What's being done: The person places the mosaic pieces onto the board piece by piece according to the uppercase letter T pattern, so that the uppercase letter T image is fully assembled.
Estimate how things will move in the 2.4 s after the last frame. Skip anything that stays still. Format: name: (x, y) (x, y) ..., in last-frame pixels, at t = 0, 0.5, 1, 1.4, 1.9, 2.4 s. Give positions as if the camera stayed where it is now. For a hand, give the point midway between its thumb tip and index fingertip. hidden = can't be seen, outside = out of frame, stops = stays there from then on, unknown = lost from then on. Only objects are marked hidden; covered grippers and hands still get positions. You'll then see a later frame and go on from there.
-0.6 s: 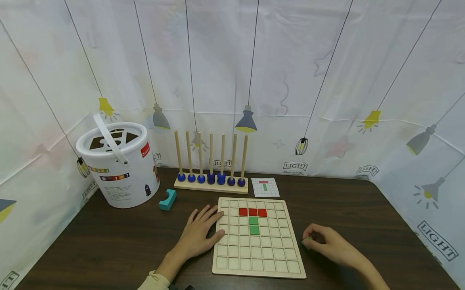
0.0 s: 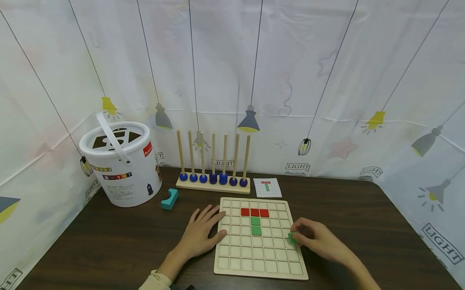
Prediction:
green square mosaic tile: (292, 238) (280, 236) (270, 237) (263, 238) (259, 239) hidden
right hand: (298, 231) (287, 230) (277, 231) (272, 232) (267, 232) unknown

